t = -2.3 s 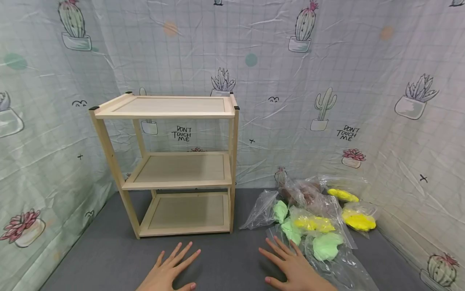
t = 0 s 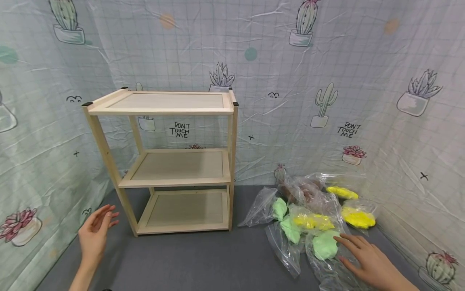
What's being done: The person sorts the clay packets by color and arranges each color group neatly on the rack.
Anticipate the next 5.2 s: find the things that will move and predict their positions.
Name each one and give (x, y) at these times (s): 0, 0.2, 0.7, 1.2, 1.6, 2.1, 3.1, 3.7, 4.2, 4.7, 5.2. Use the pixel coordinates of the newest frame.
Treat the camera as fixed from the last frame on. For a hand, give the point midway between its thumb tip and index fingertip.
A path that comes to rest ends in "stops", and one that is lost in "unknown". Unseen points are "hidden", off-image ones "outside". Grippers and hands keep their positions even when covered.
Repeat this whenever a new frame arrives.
green clay packet in clear bag: (325, 245) (325, 245) (325, 245) (325, 245) (323, 246) (322, 245) (323, 231) (330, 214) (318, 194) (300, 163) (282, 116)
left hand: (107, 212) (109, 206) (119, 201) (122, 202) stops
right hand: (335, 250) (331, 250) (323, 252) (320, 256) (318, 255) (316, 249) (327, 235) (330, 212) (316, 195) (296, 164) (278, 118)

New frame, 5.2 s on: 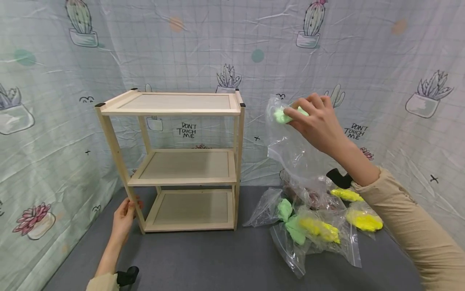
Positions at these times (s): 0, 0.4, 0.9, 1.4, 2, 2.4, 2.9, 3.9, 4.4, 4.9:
green clay packet in clear bag: (287, 116) (259, 95) (215, 79) (207, 101) (205, 100) (197, 100) (178, 99) (173, 99) (153, 98) (136, 97)
right hand: (283, 119) (259, 98) (220, 85) (214, 101) (200, 120) (194, 118) (175, 115) (198, 102) (156, 114) (133, 111)

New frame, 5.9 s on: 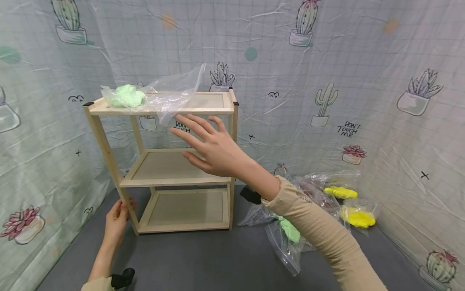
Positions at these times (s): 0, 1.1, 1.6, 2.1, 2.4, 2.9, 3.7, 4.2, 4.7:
right hand: (174, 143) (266, 197) (281, 217) (285, 234) (286, 239) (284, 239) (282, 234) (284, 232) (285, 224)

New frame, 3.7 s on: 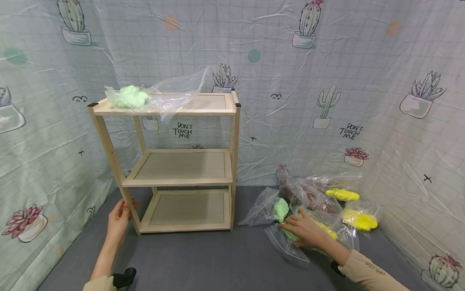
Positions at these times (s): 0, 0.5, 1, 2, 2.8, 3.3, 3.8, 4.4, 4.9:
green clay packet in clear bag: (291, 232) (291, 231) (290, 226) (277, 213) (278, 177) (279, 143) (265, 100) (220, 66) (185, 76)
right hand: (284, 237) (286, 235) (287, 227) (274, 218) (279, 182) (284, 148) (270, 106) (228, 73) (194, 82)

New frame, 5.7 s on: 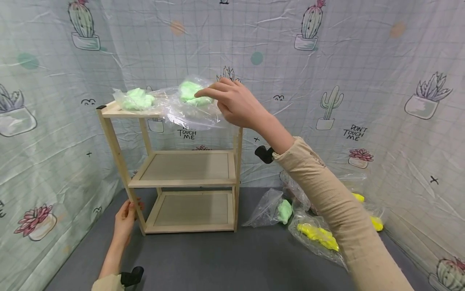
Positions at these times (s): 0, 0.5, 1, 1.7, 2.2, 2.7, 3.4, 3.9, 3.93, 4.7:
green clay packet in clear bag: (193, 94) (193, 95) (194, 79) (184, 86) (185, 92) stops
right hand: (206, 96) (192, 109) (195, 94) (182, 93) (183, 101) (196, 101) (257, 161) (268, 194) (267, 195) (269, 212)

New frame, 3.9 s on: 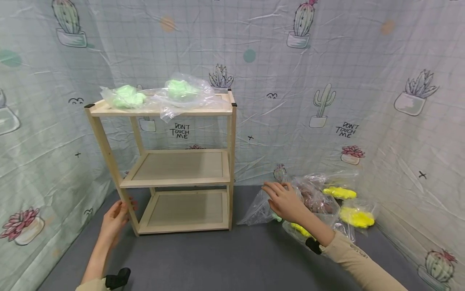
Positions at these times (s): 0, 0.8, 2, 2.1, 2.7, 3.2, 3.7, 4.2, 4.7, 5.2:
green clay packet in clear bag: (275, 212) (273, 209) (272, 207) (272, 207) (272, 209) (273, 205) (277, 193) (279, 174) (278, 151) (271, 118)
right hand: (262, 193) (263, 210) (267, 212) (267, 213) (268, 213) (269, 207) (274, 197) (279, 179) (279, 156) (275, 123)

